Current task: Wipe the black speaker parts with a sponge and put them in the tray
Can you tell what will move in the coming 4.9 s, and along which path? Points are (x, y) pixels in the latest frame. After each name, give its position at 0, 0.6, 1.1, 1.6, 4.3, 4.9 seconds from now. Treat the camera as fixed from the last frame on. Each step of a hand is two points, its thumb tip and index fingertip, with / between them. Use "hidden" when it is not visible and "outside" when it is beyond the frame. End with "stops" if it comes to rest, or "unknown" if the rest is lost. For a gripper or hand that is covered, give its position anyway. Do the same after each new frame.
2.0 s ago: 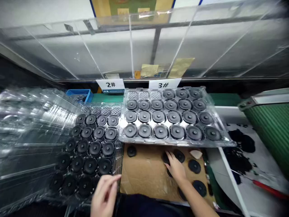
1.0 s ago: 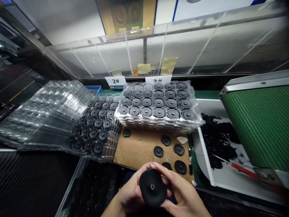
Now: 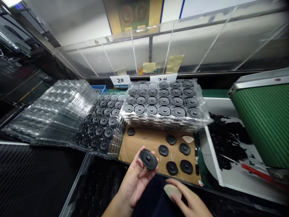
black round speaker part: (148, 159) (155, 171) (153, 170) hidden (152, 174) (146, 170)
beige sponge: (172, 192) (162, 183) (153, 160) (159, 147) (160, 154) (148, 185)
left hand: (140, 156)/(144, 148) (158, 181)/(154, 155) (149, 173)/(153, 153) unknown
right hand: (172, 191)/(166, 182) (167, 181)/(153, 175) (164, 167)/(148, 164) (163, 155)/(151, 152) (164, 160)/(153, 157) (153, 184)/(140, 177)

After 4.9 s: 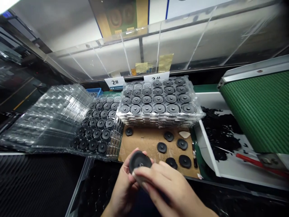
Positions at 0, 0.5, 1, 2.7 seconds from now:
black round speaker part: (140, 166) (141, 176) (144, 189) (137, 163)
beige sponge: (141, 180) (143, 164) (146, 158) hidden
left hand: (138, 174)/(139, 152) (130, 184)/(140, 159) (138, 186)/(145, 166) (128, 163)/(134, 173)
right hand: (145, 178)/(132, 172) (128, 207)/(122, 192) (154, 161)/(143, 157) unknown

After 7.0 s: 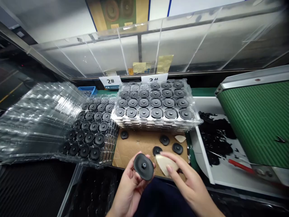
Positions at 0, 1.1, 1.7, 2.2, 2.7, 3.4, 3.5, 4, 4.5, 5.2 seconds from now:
black round speaker part: (144, 166) (155, 191) (150, 172) (149, 178) (147, 176) (145, 173) (145, 176) (147, 186) (152, 192) hidden
beige sponge: (166, 165) (142, 174) (175, 172) (145, 189) (159, 163) (169, 181) (171, 173) (140, 174) (148, 170) (153, 195)
left hand: (140, 173)/(141, 154) (155, 191)/(156, 167) (143, 174)/(147, 157) (147, 190)/(150, 166) unknown
right hand: (164, 172)/(158, 163) (160, 172)/(146, 169) (173, 174)/(166, 167) (161, 189)/(146, 184) (164, 168)/(152, 166) (168, 176)/(160, 175) (172, 168)/(164, 163) (153, 184)/(140, 176) (157, 176)/(144, 176) (175, 203)/(155, 202)

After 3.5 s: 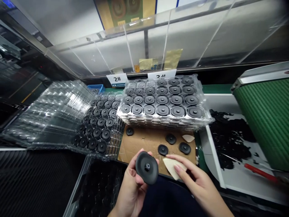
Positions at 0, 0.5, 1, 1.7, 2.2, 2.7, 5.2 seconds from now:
black round speaker part: (147, 168) (147, 177) (153, 182) hidden hidden (147, 177) (148, 178)
beige sponge: (174, 168) (141, 164) (149, 161) (152, 183) (145, 173) (161, 162) (140, 161)
left hand: (145, 175)/(142, 152) (145, 180)/(150, 161) (144, 190)/(155, 168) unknown
right hand: (175, 163)/(167, 158) (152, 174)/(141, 165) (158, 167)/(145, 167) (173, 192)/(154, 189) (160, 177)/(147, 174) (163, 164)/(151, 159) (150, 183)/(138, 173)

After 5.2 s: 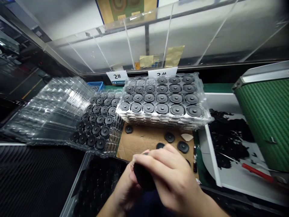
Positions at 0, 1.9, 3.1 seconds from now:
black round speaker part: (144, 175) (142, 181) (137, 165)
beige sponge: (137, 159) (142, 156) (145, 177)
left hand: (135, 172)/(146, 159) (135, 185)/(150, 166) (128, 178)/(134, 150)
right hand: (145, 180)/(134, 171) (151, 162)/(138, 158) (151, 178)/(138, 174)

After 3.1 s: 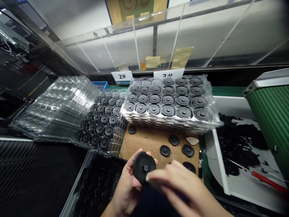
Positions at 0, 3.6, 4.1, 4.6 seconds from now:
black round speaker part: hidden (235, 134) (142, 164) (136, 163)
beige sponge: (154, 181) hidden (178, 186) (155, 178)
left hand: (137, 181)/(141, 152) (140, 157)/(145, 153) (135, 148)/(146, 142) (130, 149)/(139, 141)
right hand: (161, 182)/(147, 178) (233, 141)/(236, 111) (158, 182)/(164, 151) (137, 186)/(146, 150)

